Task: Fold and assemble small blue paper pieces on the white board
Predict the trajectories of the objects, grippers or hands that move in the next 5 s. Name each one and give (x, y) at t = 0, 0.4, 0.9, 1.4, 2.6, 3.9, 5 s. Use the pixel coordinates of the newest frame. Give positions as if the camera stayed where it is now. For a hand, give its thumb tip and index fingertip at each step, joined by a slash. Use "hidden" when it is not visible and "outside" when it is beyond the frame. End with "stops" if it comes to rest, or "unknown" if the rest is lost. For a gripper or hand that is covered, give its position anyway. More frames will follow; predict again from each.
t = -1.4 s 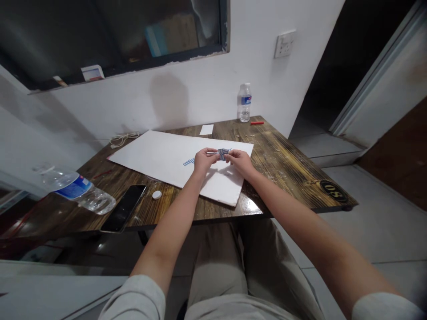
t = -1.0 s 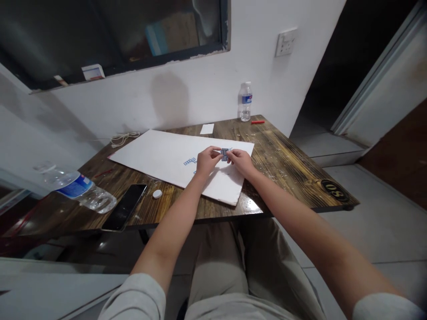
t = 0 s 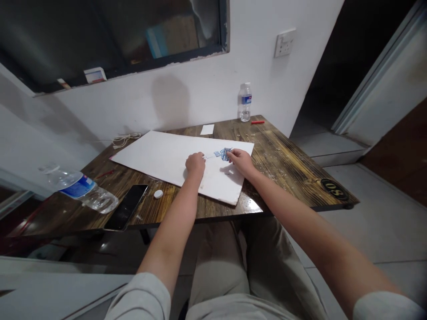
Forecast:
small folded blue paper piece: (203, 157) (210, 154) (221, 155) (223, 154) hidden hidden hidden
left hand: (203, 160)/(204, 157) (206, 153)/(210, 149) (220, 152)/(218, 150) (224, 153)/(219, 151) (203, 140)/(207, 143) (224, 151)/(223, 155) (226, 155)/(224, 158)

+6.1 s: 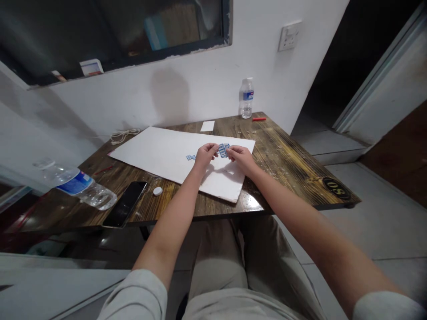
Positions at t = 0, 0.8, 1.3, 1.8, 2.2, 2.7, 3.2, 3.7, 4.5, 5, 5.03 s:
small folded blue paper piece: (191, 157) (191, 157) (191, 157) (204, 155) (212, 153) (207, 148) (223, 148) stops
left hand: (219, 146)/(218, 148) (224, 148)/(218, 152) (216, 148)/(215, 150) (209, 159)/(209, 153) (211, 158)/(215, 153) (210, 150)/(212, 144) (223, 149)/(223, 146) (229, 154)/(230, 152) (222, 148)/(220, 148) (217, 144)/(217, 146) (217, 144)/(217, 146)

